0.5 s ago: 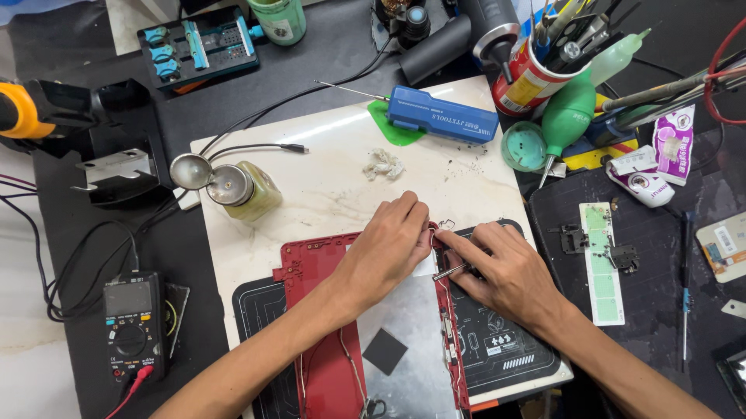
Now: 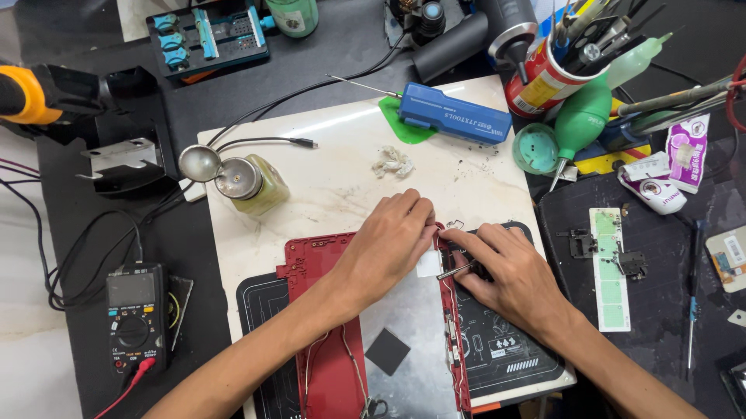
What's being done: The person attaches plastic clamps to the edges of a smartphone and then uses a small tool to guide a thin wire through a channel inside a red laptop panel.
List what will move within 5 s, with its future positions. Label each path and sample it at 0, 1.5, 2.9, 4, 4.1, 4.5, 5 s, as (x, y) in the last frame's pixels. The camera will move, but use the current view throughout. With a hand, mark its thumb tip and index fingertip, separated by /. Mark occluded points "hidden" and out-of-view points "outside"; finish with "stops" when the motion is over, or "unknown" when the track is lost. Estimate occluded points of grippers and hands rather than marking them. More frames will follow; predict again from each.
small metal screwdriver tool: (452, 272) (439, 263) (446, 274) (439, 271) stops
thin wire: (437, 236) (420, 229) (427, 232) stops
left hand: (431, 233)/(424, 225) (398, 247)/(410, 224) (393, 255)/(409, 230) (402, 251)/(412, 228) (402, 250)/(412, 227) (399, 244)/(410, 222) (393, 246)/(408, 218)
right hand: (456, 268)/(447, 231) (452, 271)/(429, 227) (456, 274)/(437, 235) (452, 276)/(433, 229) stops

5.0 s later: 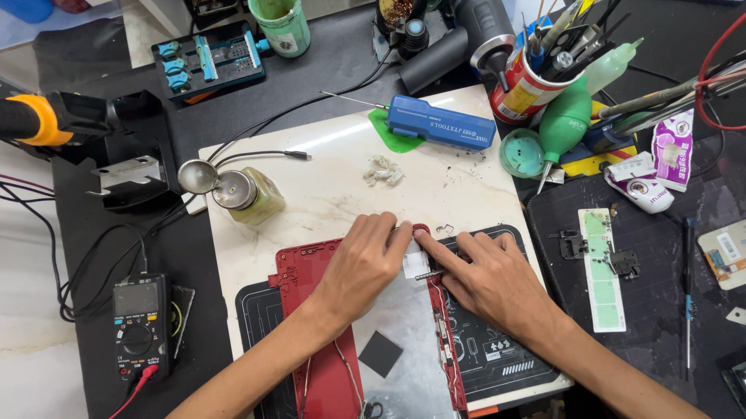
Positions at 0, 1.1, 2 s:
thin wire: (416, 237) (413, 230) (398, 231)
left hand: (386, 249)/(399, 221) (386, 257)/(394, 227) (361, 262)/(374, 223)

